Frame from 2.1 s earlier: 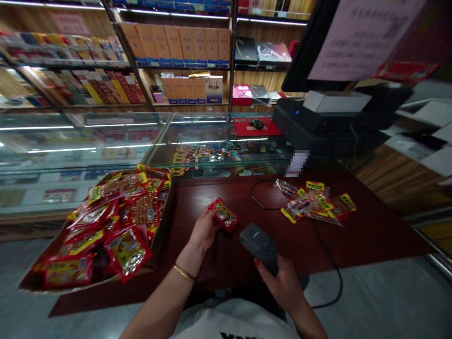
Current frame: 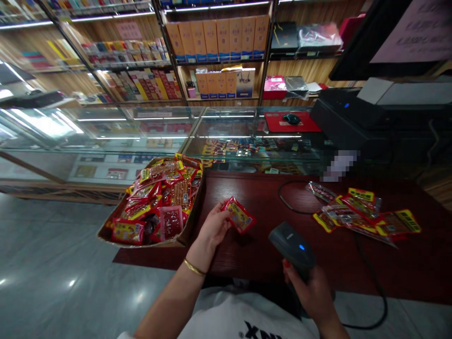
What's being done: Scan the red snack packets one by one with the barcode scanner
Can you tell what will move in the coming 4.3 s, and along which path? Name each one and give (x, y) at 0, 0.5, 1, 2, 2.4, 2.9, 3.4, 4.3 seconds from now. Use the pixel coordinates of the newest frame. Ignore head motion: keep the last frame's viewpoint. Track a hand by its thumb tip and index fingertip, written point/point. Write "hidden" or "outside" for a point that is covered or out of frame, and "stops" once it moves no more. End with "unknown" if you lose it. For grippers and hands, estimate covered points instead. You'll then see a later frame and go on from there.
dark handheld barcode scanner: (293, 248) (277, 247) (273, 248) (309, 260) (275, 246) (282, 248) stops
small red snack packet: (238, 215) (229, 207) (227, 207) (382, 257) stops
small red snack packet: (170, 223) (170, 223) (170, 223) (170, 223) (167, 221) (171, 198) (227, 211) (235, 209)
left hand: (235, 211)/(229, 201) (231, 200)/(228, 197) (230, 200)/(226, 196) (285, 214)/(287, 208) (172, 214)/(161, 215) (159, 197)/(160, 195) (226, 204)/(233, 198) (237, 204)/(240, 200)
right hand: (285, 261)/(285, 273) (274, 262)/(274, 265) (271, 262)/(272, 267) (300, 273)/(297, 278) (269, 262)/(269, 267) (273, 264)/(275, 271) (274, 265)/(277, 275) (277, 260)/(275, 259)

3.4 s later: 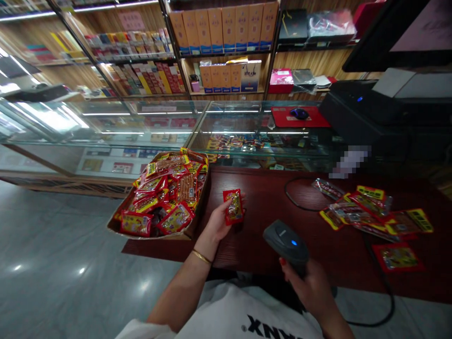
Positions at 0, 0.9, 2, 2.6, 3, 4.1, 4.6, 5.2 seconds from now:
dark handheld barcode scanner: (287, 245) (286, 243) (291, 240) (297, 245) (300, 240) (278, 241) (282, 242) (308, 247)
small red snack packet: (175, 219) (175, 219) (179, 218) (208, 210) (261, 232) (236, 198) (237, 200) (282, 208)
left hand: (232, 199)/(239, 193) (242, 199)/(246, 196) (176, 222)/(172, 209) (210, 214)/(210, 199) (252, 235)/(255, 231) (237, 196)/(234, 193) (238, 196)/(235, 193) (281, 204)/(279, 201)
right hand: (281, 260)/(283, 270) (284, 255)/(281, 254) (279, 257)/(278, 259) (287, 258)/(284, 264) (289, 253)/(291, 272) (276, 254)/(274, 250) (280, 254)/(276, 251) (304, 260)/(300, 259)

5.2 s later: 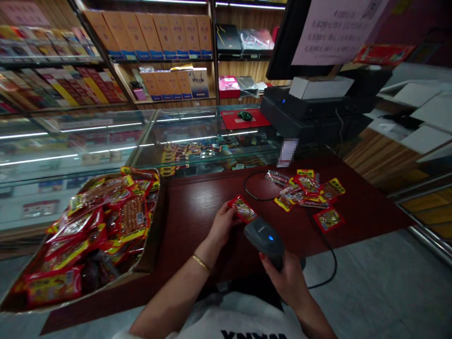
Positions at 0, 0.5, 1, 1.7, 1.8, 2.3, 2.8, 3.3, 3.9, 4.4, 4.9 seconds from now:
dark handheld barcode scanner: (266, 240) (277, 245) (240, 244) (250, 244) (249, 241) (244, 240) (247, 241) (243, 245) (255, 248) (266, 247) (283, 252)
small red snack packet: (242, 209) (295, 186) (295, 186) (295, 186) (295, 186) (295, 186) (295, 186) (295, 186) (295, 186) (295, 186) hidden
long yellow-ended red snack packet: (132, 217) (132, 217) (137, 218) (151, 203) (169, 206) (194, 210) (193, 209) (202, 214) (206, 215) (232, 211) (291, 188)
left hand: (239, 206)/(238, 203) (239, 208)/(241, 201) (147, 222)/(124, 212) (151, 215)/(156, 206) (167, 213)/(172, 203) (201, 226)/(196, 207) (189, 218)/(198, 209) (201, 221)/(204, 210) (203, 223)/(210, 215) (235, 217)/(234, 212) (267, 196)/(270, 190)
right hand: (263, 255)/(261, 254) (268, 261)/(271, 270) (237, 261)/(237, 257) (244, 260)/(246, 262) (244, 259)/(246, 261) (240, 256)/(243, 257) (242, 259)/(244, 259) (243, 259)/(241, 253) (258, 262)/(254, 254) (266, 263)/(261, 255) (277, 269)/(276, 270)

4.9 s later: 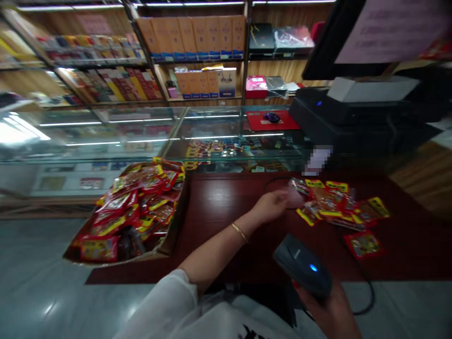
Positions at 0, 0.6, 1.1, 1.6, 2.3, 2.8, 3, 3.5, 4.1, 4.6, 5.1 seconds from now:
dark handheld barcode scanner: (304, 266) (259, 252) (270, 251) (276, 250) (262, 253) (262, 254) (269, 251) (296, 264) (265, 253) (270, 253) (274, 254)
long yellow-ended red snack packet: hidden (164, 211) (140, 203) (218, 213) (218, 219) (218, 219) (227, 210) (334, 194) stops
long yellow-ended red snack packet: hidden hidden hidden hidden hidden hidden hidden hidden (156, 216) (160, 208) (205, 213)
left hand: (291, 203)/(295, 196) (157, 220)/(168, 207) (141, 210)/(144, 205) (217, 218)/(214, 206) (214, 210)/(227, 211) (215, 213)/(227, 212) (225, 211)/(230, 207) (298, 197)/(299, 196) (150, 227)/(156, 211) (138, 206)/(146, 215) (205, 219)/(195, 222)
right hand: (295, 281)/(293, 282) (257, 268)/(255, 265) (262, 267)/(263, 266) (270, 267)/(270, 268) (263, 270)/(260, 262) (262, 270)/(257, 261) (270, 268)/(265, 265) (287, 278)/(287, 283) (259, 269)/(259, 268) (265, 268)/(263, 267) (267, 271)/(267, 271)

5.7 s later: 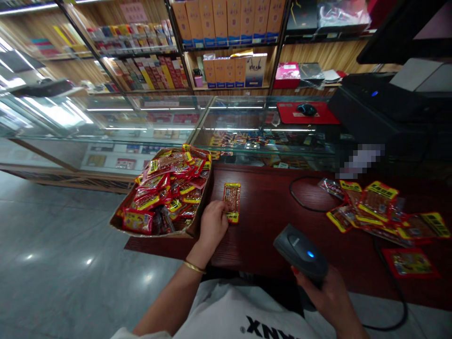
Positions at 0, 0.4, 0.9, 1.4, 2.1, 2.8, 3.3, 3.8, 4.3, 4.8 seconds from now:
dark handheld barcode scanner: (302, 253) (297, 252) (294, 250) (296, 250) (334, 272) (289, 251) (295, 255) (301, 254) (289, 247) (281, 246)
long yellow-ended red snack packet: (232, 202) (237, 204) (244, 215) (242, 216) (330, 230) (357, 253) stops
long yellow-ended red snack packet: hidden hidden hidden hidden hidden (187, 196) (182, 189) (239, 210) stops
left hand: (222, 211)/(230, 210) (240, 208)/(233, 187) (243, 221)/(256, 208) (245, 222)/(251, 217) (336, 232)/(339, 224) (183, 201)/(185, 192) (172, 192)/(174, 188) (237, 214)/(235, 206) (231, 215)/(234, 210) (232, 218)/(235, 205)
right hand: (293, 268)/(291, 268) (291, 268)/(288, 267) (291, 265)/(286, 257) (294, 265)/(290, 259) (324, 284)/(326, 293) (282, 266)/(281, 267) (286, 271)/(284, 270) (292, 268)/(291, 272) (285, 262)/(284, 262) (279, 259)/(276, 253)

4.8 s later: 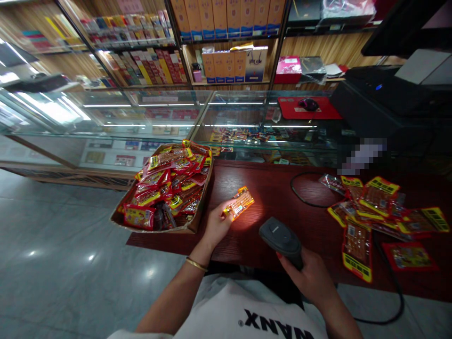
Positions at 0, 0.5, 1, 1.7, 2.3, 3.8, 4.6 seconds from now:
dark handheld barcode scanner: (282, 241) (289, 242) (337, 265) (284, 246) (296, 247) (277, 243) (330, 265)
long yellow-ended red snack packet: (238, 204) (253, 198) (394, 199) hidden hidden hidden hidden
long yellow-ended red snack packet: hidden hidden hidden (189, 185) (210, 188) (235, 207) (386, 195)
left hand: (233, 215)/(236, 201) (250, 209)/(247, 193) (348, 208)/(342, 188) (185, 191)/(188, 184) (192, 188)/(193, 192) (230, 213)/(232, 205) (352, 203)/(348, 192)
right hand: (280, 254)/(277, 248) (289, 258)/(285, 254) (323, 274)/(323, 285) (277, 260)/(274, 262) (286, 261)/(285, 264) (276, 257)/(273, 254) (319, 275)/(319, 286)

